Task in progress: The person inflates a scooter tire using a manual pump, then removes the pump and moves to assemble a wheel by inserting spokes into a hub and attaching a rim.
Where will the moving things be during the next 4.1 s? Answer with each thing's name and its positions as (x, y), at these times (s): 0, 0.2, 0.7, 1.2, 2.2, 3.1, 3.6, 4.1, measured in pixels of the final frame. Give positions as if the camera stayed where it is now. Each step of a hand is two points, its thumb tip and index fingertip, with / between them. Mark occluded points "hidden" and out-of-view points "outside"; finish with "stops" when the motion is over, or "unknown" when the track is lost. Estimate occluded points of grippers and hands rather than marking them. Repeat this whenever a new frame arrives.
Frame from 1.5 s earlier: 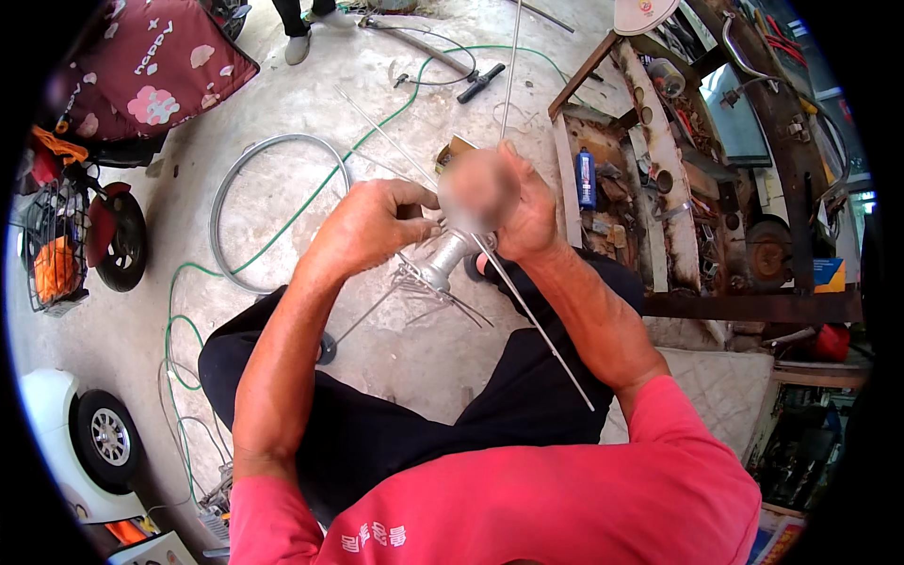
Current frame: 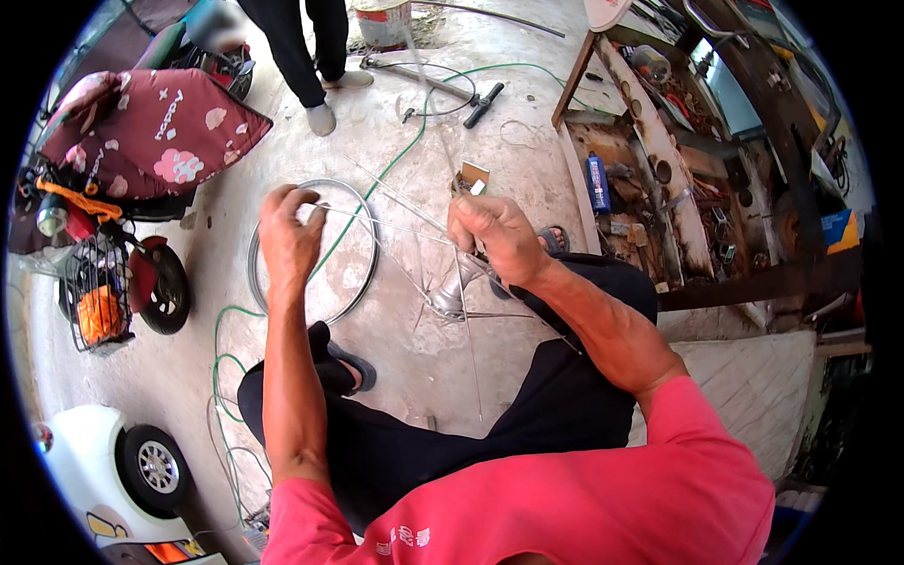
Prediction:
metal wheel hub with spokes: (452, 288) (453, 286) (426, 295) (427, 290) (402, 311) (430, 307) (446, 258) (490, 249)
left hand: (318, 211)/(312, 199) (313, 198)/(306, 184) (351, 252)/(326, 155) (357, 200)/(373, 208) (300, 185)/(346, 214) (337, 184)/(366, 176) (289, 195)/(306, 188) (347, 275)/(350, 281)
right hand: (461, 205)/(467, 246) (444, 228)/(454, 253) (407, 265)/(410, 256) (409, 284)/(413, 271) (418, 252)/(409, 253) (410, 243)/(419, 274) (469, 180)/(476, 229) (558, 170)/(553, 211)

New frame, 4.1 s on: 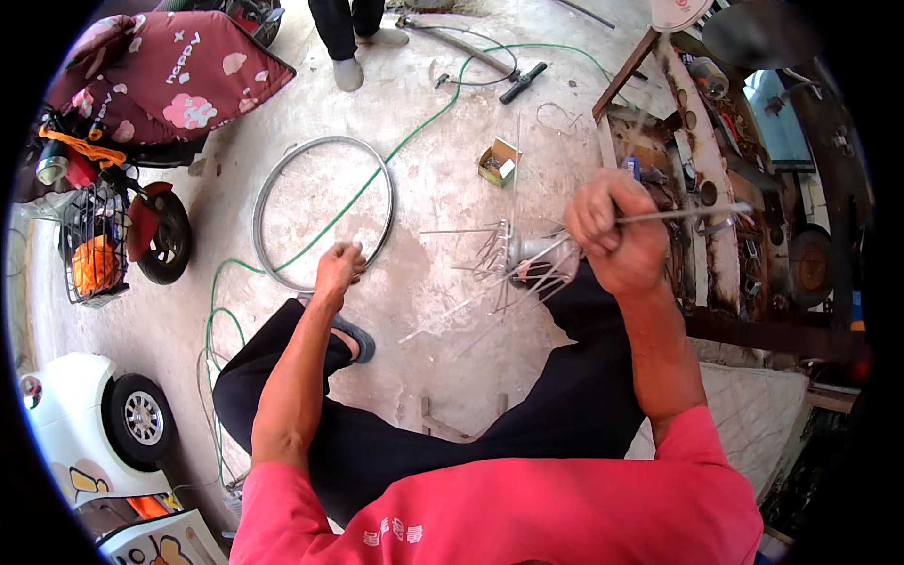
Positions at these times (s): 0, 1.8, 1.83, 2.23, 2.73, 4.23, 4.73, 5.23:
metal wheel hub with spokes: (534, 256) (525, 234) (524, 229) (546, 220) (548, 284) (497, 283) (504, 285) (488, 274)
silver metal wheel rim: (323, 213) (327, 212) (326, 211) (311, 173) (395, 195) (455, 229) (472, 231) (454, 236)
left hand: (358, 243)/(360, 250) (371, 272)/(366, 268) (370, 270)/(366, 268) (330, 176)/(326, 191) (335, 204)/(356, 222) (466, 213)/(480, 216) (495, 301)/(487, 287) (467, 270)/(474, 256)
right hand: (627, 183)/(610, 226) (627, 168)/(620, 222) (624, 167)/(618, 219) (617, 175)/(625, 219) (586, 205)/(585, 243) (498, 227)/(508, 260) (501, 226)/(508, 263) (484, 221)/(491, 259)

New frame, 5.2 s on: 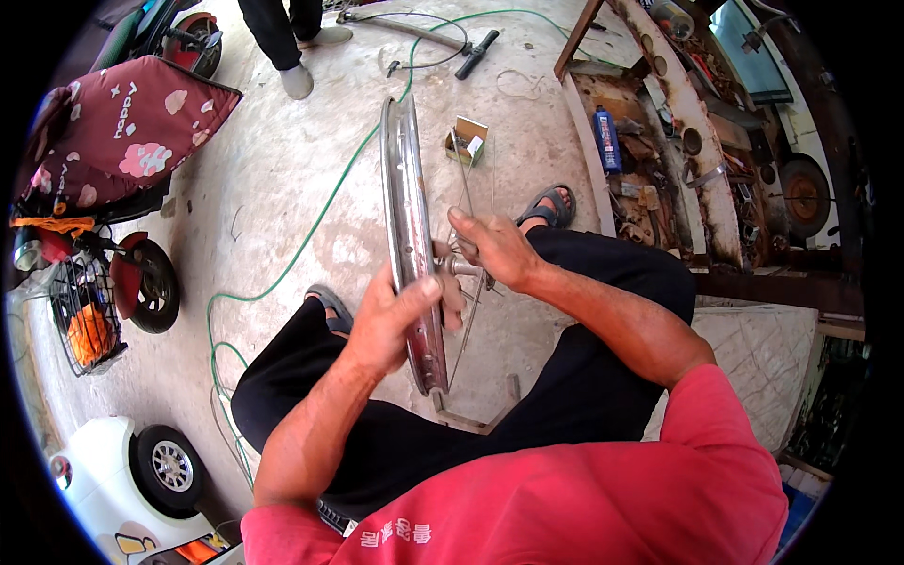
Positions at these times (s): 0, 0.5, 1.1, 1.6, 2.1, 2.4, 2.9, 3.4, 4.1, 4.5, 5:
metal wheel hub with spokes: (468, 267) (463, 264) (458, 266) (470, 294) (473, 302) (475, 306) (476, 306) (474, 305) (471, 304) (447, 280) (494, 284)
silver metal wheel rim: (414, 247) (400, 262) (405, 252) (424, 258) (429, 260) (427, 262) (428, 261) (426, 261) (426, 262) (462, 260) (491, 259)
left hand: (437, 279)/(447, 255) (444, 288)/(429, 272) (455, 313)/(438, 283) (470, 319)/(449, 295) (478, 337)/(458, 310) (478, 338)/(457, 313) (478, 341)/(457, 317) (476, 341)/(456, 318) (476, 343)/(457, 320) (503, 351)/(490, 326) (406, 190)/(402, 197)
right hand: (452, 213)/(468, 250) (442, 208)/(453, 244) (430, 211)/(447, 249) (428, 229)/(439, 268) (430, 241)/(453, 279) (436, 245)/(455, 281) (428, 246)/(453, 284) (428, 248)/(452, 287) (430, 247)/(454, 284) (452, 239)/(461, 260) (505, 258)/(518, 273)

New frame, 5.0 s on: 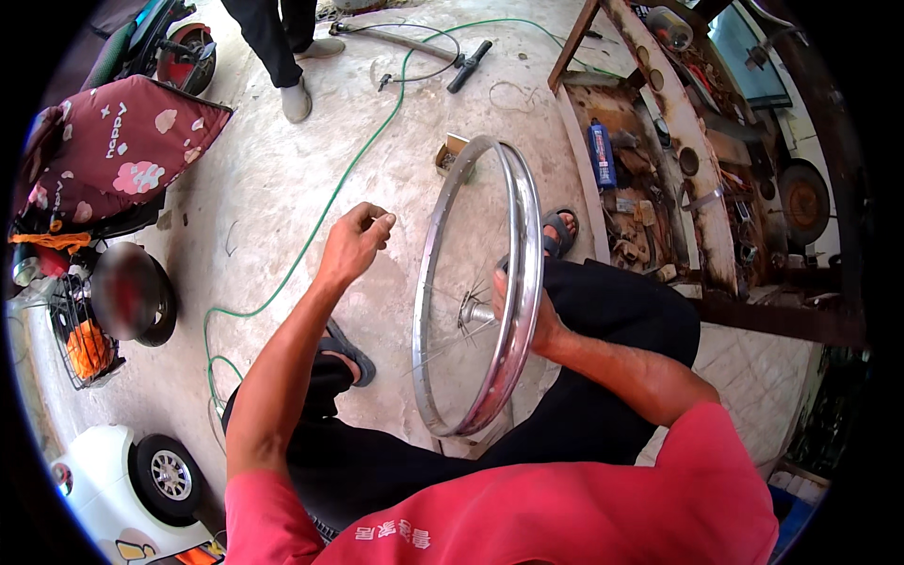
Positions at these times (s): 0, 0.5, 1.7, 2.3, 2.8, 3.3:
metal wheel hub with spokes: (480, 312) (479, 296) (452, 308) hidden hidden (479, 318)
silver metal wheel rim: (477, 287) (488, 271) (423, 260) (423, 300) (423, 326) (447, 288)
small open cardboard box of parts: (452, 154) (455, 157) (364, 288) (376, 300) (390, 313) (390, 313)
left hand: (391, 217)/(388, 222) (441, 187)/(442, 174) (317, 244)/(321, 252) unknown
right hand: (492, 286)/(505, 301) (502, 297)/(507, 313) (429, 265)/(437, 289) (473, 242)/(469, 260) (463, 255)/(462, 253) (460, 277)/(465, 283)

